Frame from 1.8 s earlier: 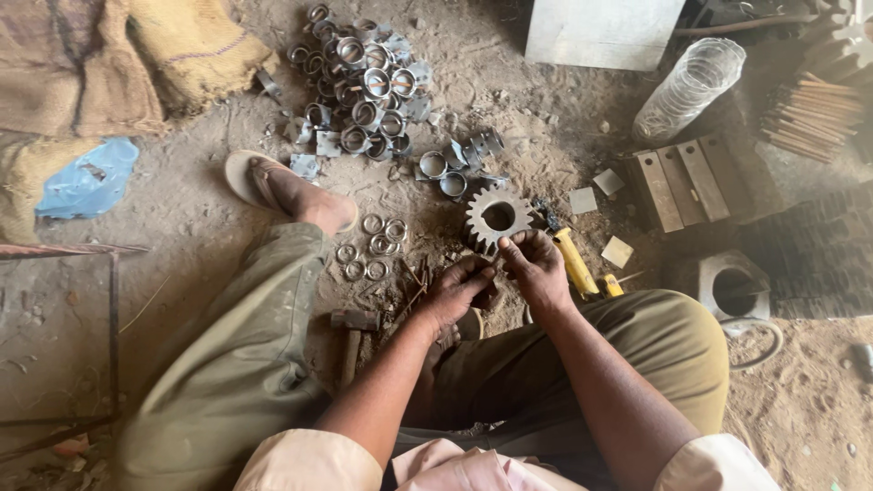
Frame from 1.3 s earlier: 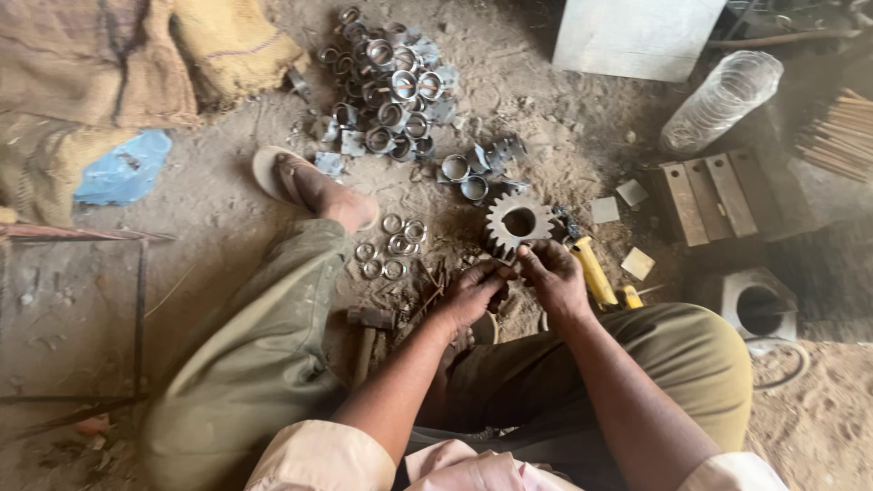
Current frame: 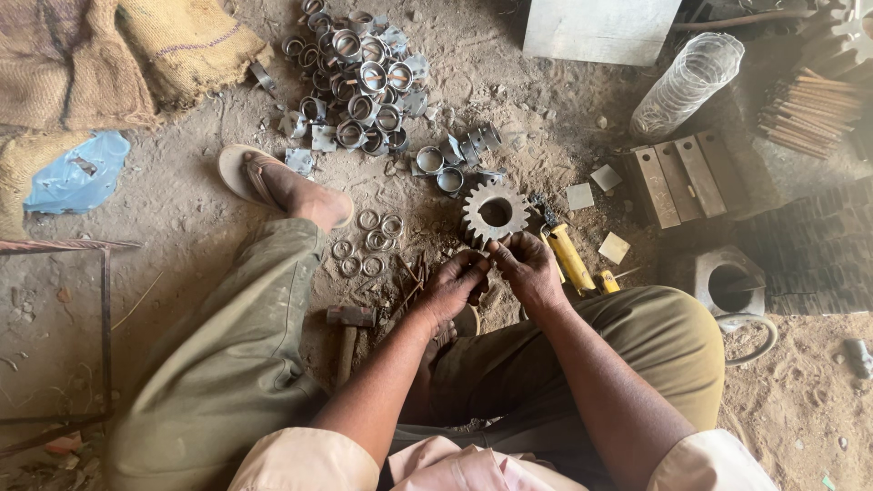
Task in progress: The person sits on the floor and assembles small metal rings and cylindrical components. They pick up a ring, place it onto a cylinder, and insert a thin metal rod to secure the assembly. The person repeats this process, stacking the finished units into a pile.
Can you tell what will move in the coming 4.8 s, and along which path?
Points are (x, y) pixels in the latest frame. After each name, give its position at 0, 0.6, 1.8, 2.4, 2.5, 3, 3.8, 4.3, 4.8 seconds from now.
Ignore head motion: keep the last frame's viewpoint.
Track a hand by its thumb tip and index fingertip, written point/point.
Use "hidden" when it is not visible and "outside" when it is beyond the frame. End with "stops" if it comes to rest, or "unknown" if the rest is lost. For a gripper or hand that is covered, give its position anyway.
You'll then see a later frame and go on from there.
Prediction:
metal cylinder with flat bracket: (428, 160) (428, 160) (428, 160) (428, 160) (428, 160) (428, 160) (435, 207) (431, 241) (432, 240)
thin copper-colored rod: (487, 255) (482, 255) (481, 254) (482, 249) (485, 255) (483, 247) (480, 237) (461, 255) (454, 255)
left hand: (484, 265)/(488, 269) (485, 269)/(489, 269) (482, 265)/(488, 267) (465, 253)/(480, 264) (463, 238)/(471, 243) (430, 188)/(432, 163) (427, 211)/(424, 201) (414, 232)/(420, 228) (418, 235)/(418, 228)
right hand: (490, 245)/(497, 252) (487, 248)/(490, 253) (485, 247)/(493, 253) (490, 243)/(499, 249) (502, 233)/(510, 239) (491, 246)/(492, 263) (493, 245)/(490, 259) (472, 271)/(476, 260) (468, 271)/(472, 262)

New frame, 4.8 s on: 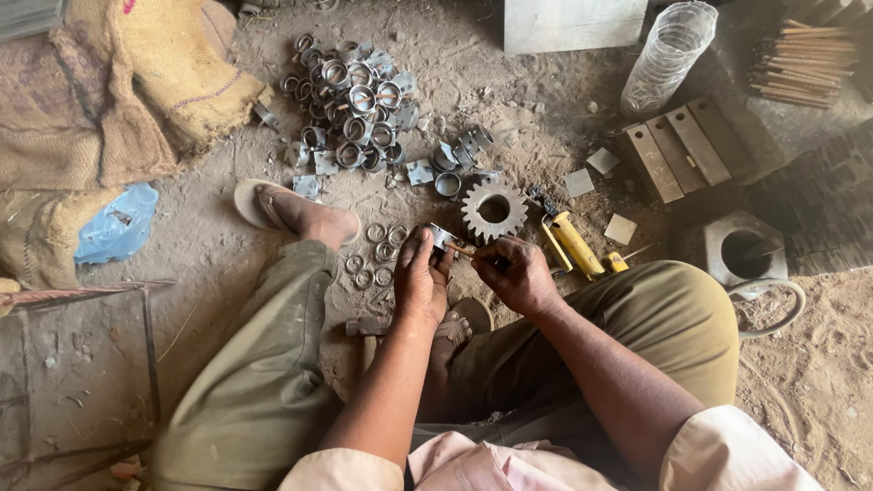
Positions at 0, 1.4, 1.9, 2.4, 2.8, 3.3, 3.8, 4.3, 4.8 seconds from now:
metal cylinder with flat bracket: (439, 237) (459, 235) (464, 233) (465, 236) (460, 235) (468, 228) (463, 235) (456, 229) (457, 225)
thin copper-colored rod: (461, 250) (472, 243) stops
small shiny metal ring: (386, 251) (386, 251) (386, 251) (386, 251) (411, 236) (457, 209) (460, 233) stops
left hand: (425, 233)/(426, 227) (382, 243)/(372, 240) (376, 255)/(373, 244) (373, 257)/(375, 249) (374, 256)/(370, 241) (453, 217)/(450, 211) (454, 240)/(448, 235) stops
right hand: (475, 265)/(479, 255) (482, 251)/(493, 270) (487, 248)/(495, 265) (487, 249)/(498, 266) (484, 248)/(493, 264) (489, 243)/(493, 260) (486, 249)/(489, 264) stops

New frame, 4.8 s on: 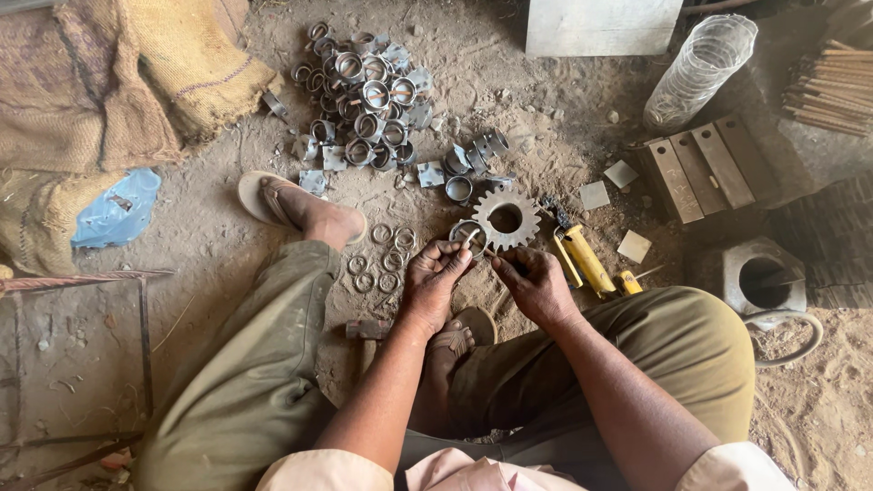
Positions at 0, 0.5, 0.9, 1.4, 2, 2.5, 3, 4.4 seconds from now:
metal cylinder with flat bracket: (467, 236) (471, 239) (476, 243) (480, 241) (478, 244) (482, 244) (480, 243) (603, 194)
thin copper-colored rod: (486, 251) (487, 251) (483, 248) (485, 245) (481, 244) (483, 243) (484, 240) (604, 197)
small shiny metal ring: (469, 239) (472, 240) (480, 244) (482, 241) (478, 245) (482, 246) (479, 243) (603, 196)
left hand: (465, 254)/(460, 249) (467, 256)/(462, 252) (477, 260)/(470, 256) (480, 259)/(473, 253) (455, 240)/(463, 232) (458, 243)/(465, 236) (455, 243)/(459, 235) (483, 253)/(477, 228)
right hand: (495, 264)/(500, 273) (495, 263)/(496, 265) (492, 261)/(500, 273) (499, 257)/(497, 257) (504, 255)/(503, 246) (507, 249)/(505, 247) (503, 254)/(507, 234) (584, 202)/(591, 185)

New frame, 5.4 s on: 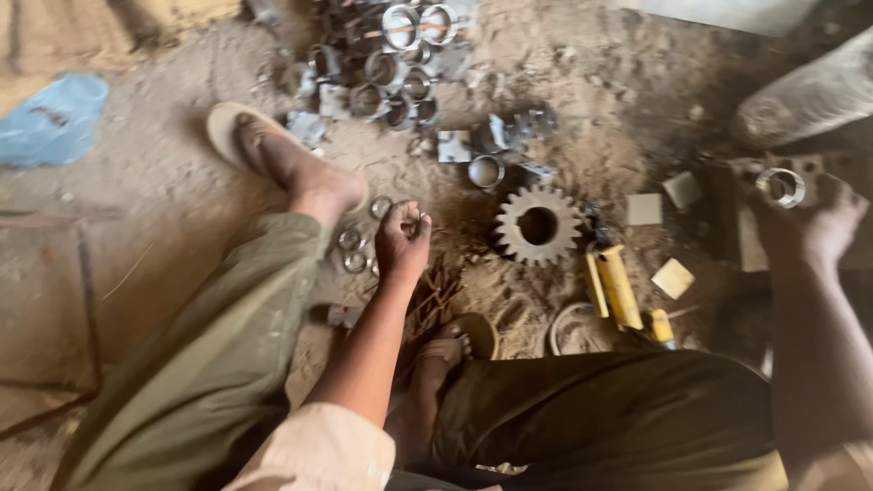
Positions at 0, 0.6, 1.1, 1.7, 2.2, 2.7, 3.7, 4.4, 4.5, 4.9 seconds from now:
metal cylinder with flat bracket: (780, 188) (799, 184) stops
metal cylinder with flat bracket: (484, 172) (484, 172) (484, 172) (496, 172) (425, 209) (465, 262) (448, 263) (448, 268) (454, 274) (468, 275)
thin copper-colored rod: (779, 185) (796, 176) stops
thin copper-colored rod: hidden hidden hidden hidden hidden (508, 294) (492, 295) (487, 300) stops
small shiny metal ring: (780, 188) (799, 184) stops
small shiny metal ring: hidden (411, 217) (438, 209) hidden hidden hidden hidden hidden hidden hidden
left hand: (427, 217)/(416, 206) (417, 233)/(408, 214) (436, 187)/(445, 197) (487, 191)/(491, 186) (422, 221)/(420, 216) (465, 279)/(464, 268) (458, 280)/(447, 270) (460, 285)/(451, 274) (467, 291)/(456, 274) (472, 293)/(457, 259)
right hand: (753, 189)/(814, 172) (497, 336)/(501, 315) (492, 314)/(499, 299) (475, 299)/(479, 284) (473, 309)/(470, 308) (550, 320)/(563, 319) (521, 324)/(531, 322) (505, 332)/(501, 320) (500, 329)/(493, 330) (500, 325)/(492, 322)

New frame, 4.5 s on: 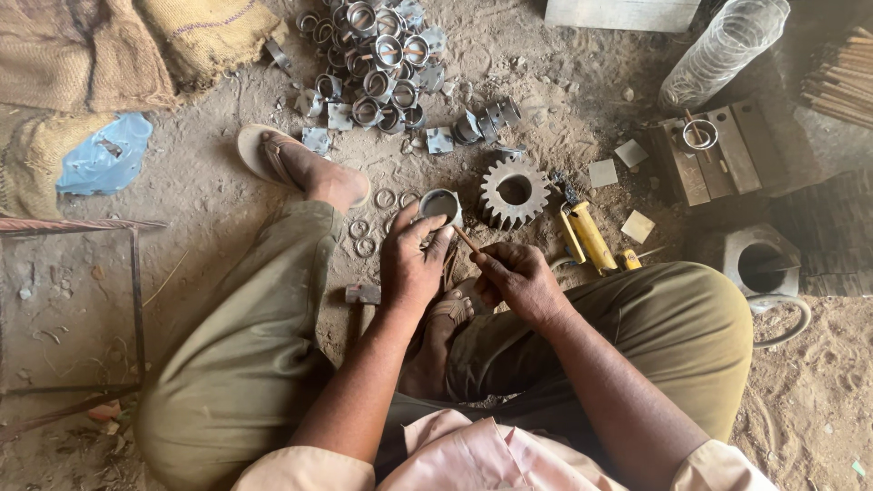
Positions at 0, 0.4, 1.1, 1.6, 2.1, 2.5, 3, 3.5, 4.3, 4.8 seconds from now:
metal cylinder with flat bracket: (439, 209) (449, 208) (444, 219) (447, 215) (447, 212) (457, 225) (459, 222) (457, 221) (459, 222) (471, 228)
small shiny metal ring: hidden hidden (431, 216) (447, 221) (451, 216) (451, 221) (464, 223) (465, 224) (466, 225) (475, 236)
left hand: (451, 231)/(442, 220) (456, 231)/(441, 208) (426, 222)/(426, 192) (448, 225)/(443, 213) (454, 234)/(450, 223) (450, 231)/(450, 224) (461, 238)/(463, 227) (460, 238)/(460, 228) (460, 239)/(461, 229) (471, 246)/(458, 209)

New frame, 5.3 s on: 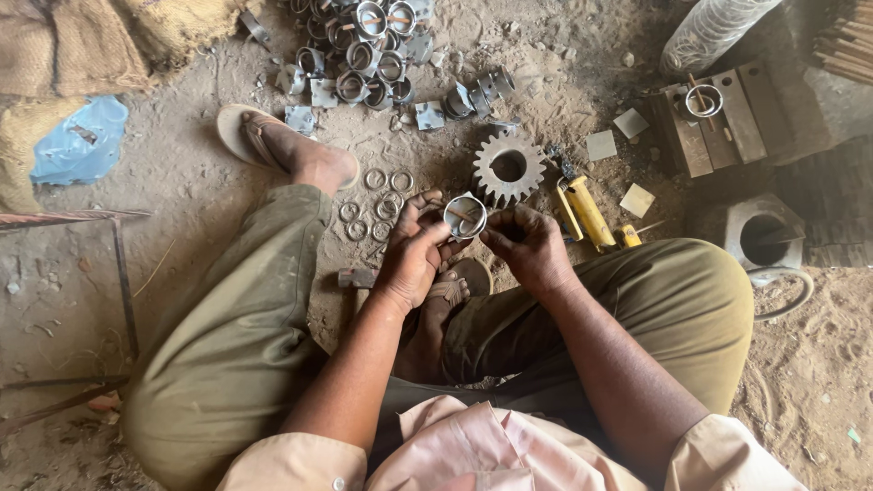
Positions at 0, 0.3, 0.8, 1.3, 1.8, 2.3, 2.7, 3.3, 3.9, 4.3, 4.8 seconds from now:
metal cylinder with flat bracket: (464, 217) (464, 212) (466, 214) (466, 213) (469, 214) (462, 213) (476, 220) (615, 124) (563, 67) stops
thin copper-colored rod: (468, 218) (472, 214) (471, 214) (469, 213) (469, 213) (462, 215) (474, 218) (616, 127) (563, 68) stops
small shiny metal ring: (464, 220) (464, 214) (466, 215) (466, 214) (469, 216) (462, 213) (476, 220) (615, 124) (563, 67) stops
left hand: (450, 228)/(441, 191) (431, 221)/(438, 192) (437, 216)/(444, 201) (437, 216)/(445, 203) (444, 219)/(448, 205) (448, 222)/(447, 202) (457, 225)/(457, 208) (447, 218)/(449, 204) (442, 216)/(444, 209) (441, 219)/(444, 209) (447, 221)/(449, 212)
right hand: (485, 234)/(487, 230) (492, 225)/(492, 215) (492, 225)/(490, 214) (491, 224)/(490, 216) (495, 224)/(493, 215) (487, 242)/(500, 190) (467, 254)/(479, 194) (600, 144)/(619, 111) (552, 84)/(568, 64) (598, 84)/(623, 48) (666, 104)/(698, 84)

